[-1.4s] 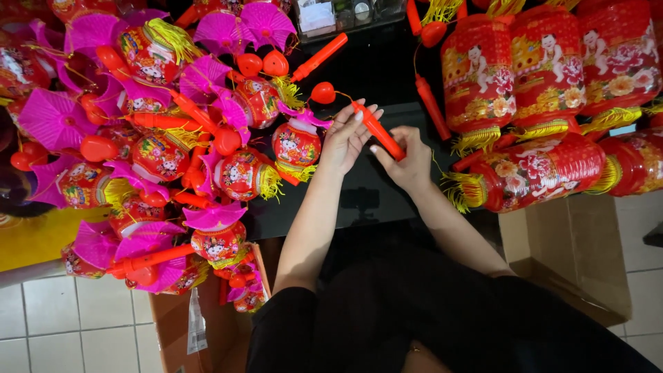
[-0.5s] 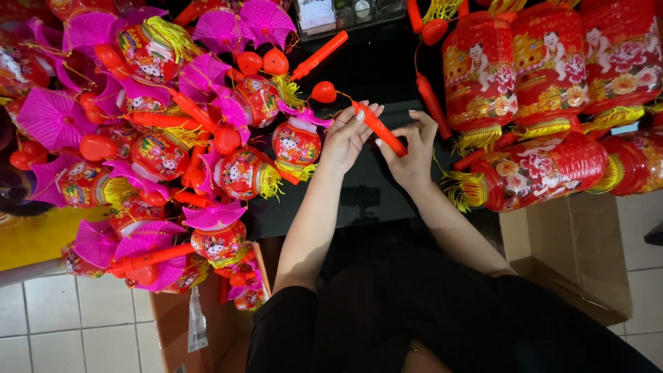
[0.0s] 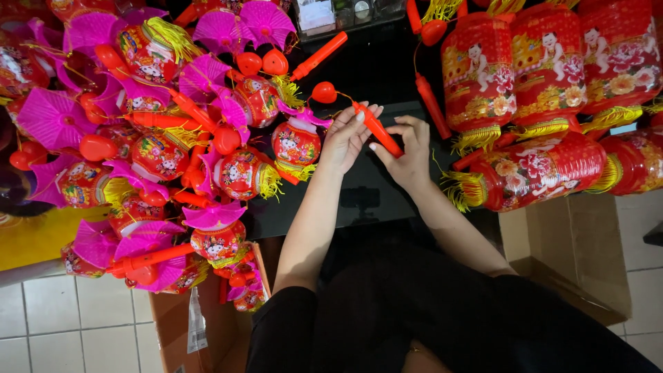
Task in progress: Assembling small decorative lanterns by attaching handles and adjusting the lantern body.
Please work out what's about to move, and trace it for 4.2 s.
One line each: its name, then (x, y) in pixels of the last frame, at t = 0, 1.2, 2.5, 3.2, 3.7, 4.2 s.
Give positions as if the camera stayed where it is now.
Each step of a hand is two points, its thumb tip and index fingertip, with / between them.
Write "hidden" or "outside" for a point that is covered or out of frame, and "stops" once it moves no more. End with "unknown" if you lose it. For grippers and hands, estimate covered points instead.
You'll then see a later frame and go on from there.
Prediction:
small red lantern with pink canopy: (296, 143) (314, 150) (354, 167) (352, 192) (222, 247) (201, 280)
red plastic lantern handle: (378, 131) (405, 124) (396, 158) (398, 191) (235, 228) (203, 267)
left hand: (363, 114)/(367, 101) (389, 192)/(398, 159) (354, 185)/(348, 162) (360, 226)/(333, 185) (236, 257)/(208, 250) (205, 284)/(198, 294)
right hand: (374, 143)/(389, 133) (409, 136)/(412, 126) (395, 168)/(396, 150) (399, 209)/(380, 172) (246, 239)/(231, 225) (217, 281)/(202, 261)

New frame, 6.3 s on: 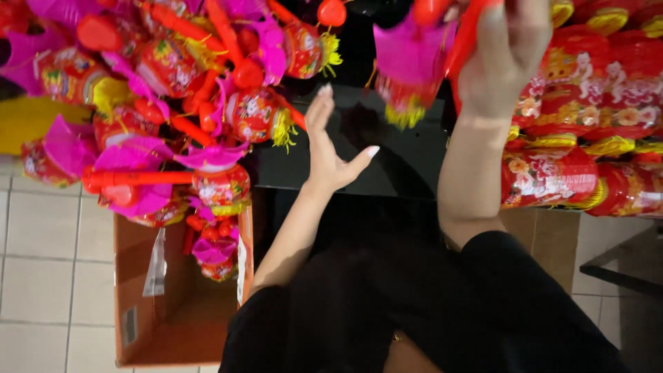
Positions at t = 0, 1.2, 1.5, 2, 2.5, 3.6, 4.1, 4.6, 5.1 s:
small red lantern with pink canopy: (408, 75) (386, 87) (382, 87) (368, 95) (379, 96) (388, 101) (407, 78) (406, 80) (389, 90)
red plastic lantern handle: (465, 41) (446, 70) (455, 69) (417, 90) (419, 94) (442, 72) (471, 63) (471, 69) (451, 72)
left hand: (372, 145)/(330, 99) (386, 108)/(383, 54) (387, 107)/(383, 52) (361, 85)/(381, 75) (392, 128)/(390, 101) (402, 132)/(395, 137) (370, 108)/(365, 128) (377, 115)/(392, 106) (387, 131)/(410, 124)
right hand: (503, 28)/outside (417, 70)/(423, 49) (428, 62)/(433, 66) (395, 99)/(402, 62) (405, 73)/(409, 60) (413, 74)/(416, 67) (448, 59)/(447, 57) (448, 59)/(448, 58) (428, 65)/(430, 60)

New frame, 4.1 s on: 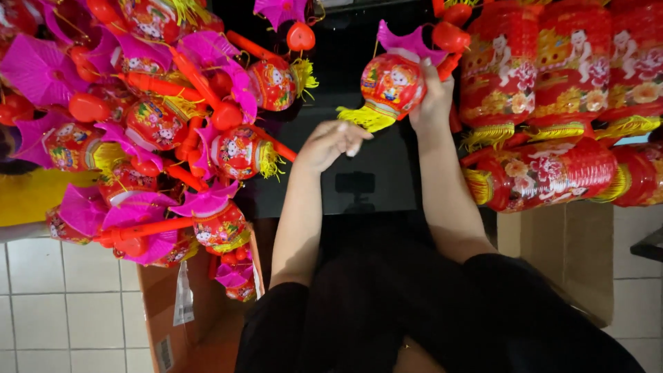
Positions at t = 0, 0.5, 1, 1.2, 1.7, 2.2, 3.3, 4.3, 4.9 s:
small red lantern with pink canopy: (393, 83) (391, 86) (376, 98) (388, 89) (376, 95) (362, 106) (375, 104) (396, 88) (358, 102)
red plastic lantern handle: (449, 64) (448, 71) (429, 77) (443, 71) (428, 78) (410, 88) (424, 79) (450, 70) (411, 103)
left hand: (347, 129)/(346, 150) (353, 138)/(367, 125) (363, 153)/(388, 141) (353, 152)/(380, 149) (353, 131)/(333, 96) (380, 139)/(361, 105) (353, 142)/(370, 137) (356, 140)/(373, 137) (368, 135)/(331, 85)
right hand: (422, 64)/(423, 61) (422, 65)/(423, 63) (403, 74)/(406, 67) (417, 67)/(419, 66) (399, 73)/(407, 63) (381, 80)/(388, 72) (401, 74)/(404, 62) (433, 68)/(418, 55) (383, 108)/(382, 86)

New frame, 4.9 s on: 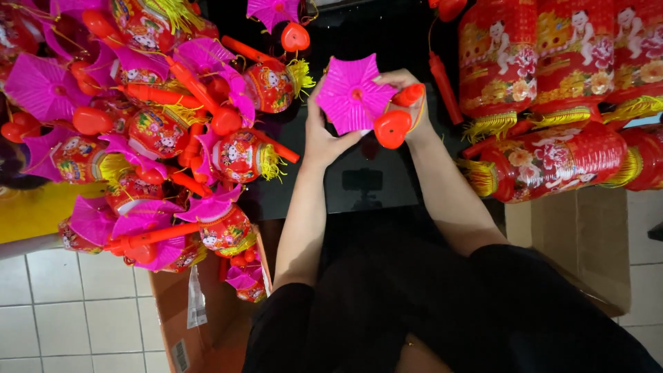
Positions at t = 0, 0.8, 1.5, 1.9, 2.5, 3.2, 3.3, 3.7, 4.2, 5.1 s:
small red lantern with pink canopy: (354, 98) (366, 116) (343, 109) (343, 104) (312, 100) (318, 97) (321, 95) (324, 94) (331, 103) (324, 121)
red plastic lantern handle: (408, 96) (422, 106) (389, 114) (382, 113) (403, 76) (393, 77) (385, 82) (384, 85) (395, 81) (391, 96)
left hand: (367, 131)/(326, 83) (373, 140)/(336, 112) (336, 128)/(332, 97) (336, 122)/(332, 87) (287, 110)/(327, 87) (291, 113)/(332, 85) (295, 109)/(331, 87) (303, 114)/(329, 88) (332, 118)/(313, 99) (346, 128)/(296, 111)
right hand: (380, 103)/(378, 81) (408, 125)/(400, 115) (367, 123)/(356, 83) (362, 104)/(352, 88) (418, 55)/(380, 49) (401, 64)/(370, 56) (394, 70)/(370, 60) (395, 72)/(372, 63) (403, 71)/(381, 58) (393, 84)/(379, 74)

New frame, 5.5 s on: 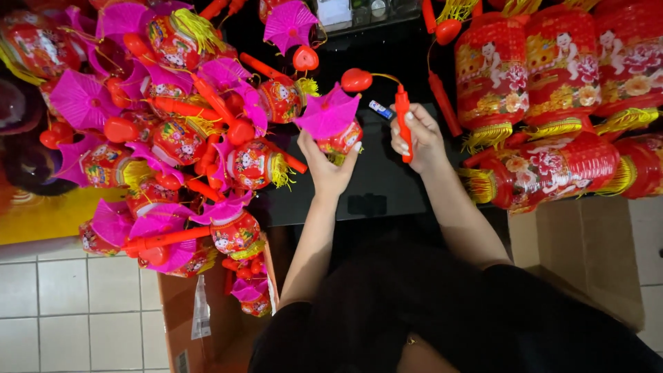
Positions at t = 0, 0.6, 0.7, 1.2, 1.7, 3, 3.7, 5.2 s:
small red lantern with pink canopy: (335, 128) (313, 104) stops
red plastic lantern handle: (404, 124) (401, 117) (402, 119) (396, 119) (387, 119) (389, 117) (389, 115) (383, 104)
left hand: (357, 145)/(310, 121) (398, 150)/(381, 124) (396, 127)/(380, 101) (389, 108)/(398, 94) (377, 108)/(384, 92) (368, 105)/(372, 95) (368, 104)/(370, 93) (376, 106)/(376, 104)
right hand: (406, 113)/(395, 107) (407, 107)/(392, 97) (405, 112)/(394, 100) (398, 116)/(390, 112) (398, 135)/(391, 128) (402, 130)/(406, 127) (406, 125)/(405, 118) (393, 126)/(397, 111)

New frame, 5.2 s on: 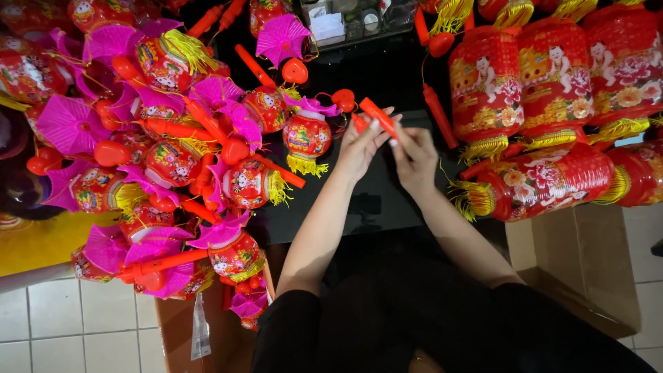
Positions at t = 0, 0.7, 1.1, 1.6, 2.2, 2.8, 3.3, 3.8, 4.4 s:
red plastic lantern handle: (381, 119) (365, 126) (372, 127) (385, 132) (385, 136) (384, 135) (383, 121) (391, 111) (374, 128)
blue and white battery: hidden (384, 120) (400, 82) (396, 90) (400, 91) (398, 98) hidden hidden hidden
left hand: (374, 121)/(374, 119) (366, 118)/(359, 118) (371, 118)/(366, 121) (393, 132)/(383, 128) (393, 136)/(377, 133) (396, 137)/(377, 132) (377, 121)/(372, 122) (367, 109)/(369, 100) (363, 110)/(361, 103)
right hand: (392, 140)/(396, 126) (382, 125)/(385, 114) (399, 93)/(404, 65) (395, 99)/(399, 73) (398, 99)/(404, 69) (400, 100)/(398, 88) (393, 103)/(385, 98) (397, 110)/(389, 107) (371, 132)/(372, 119)

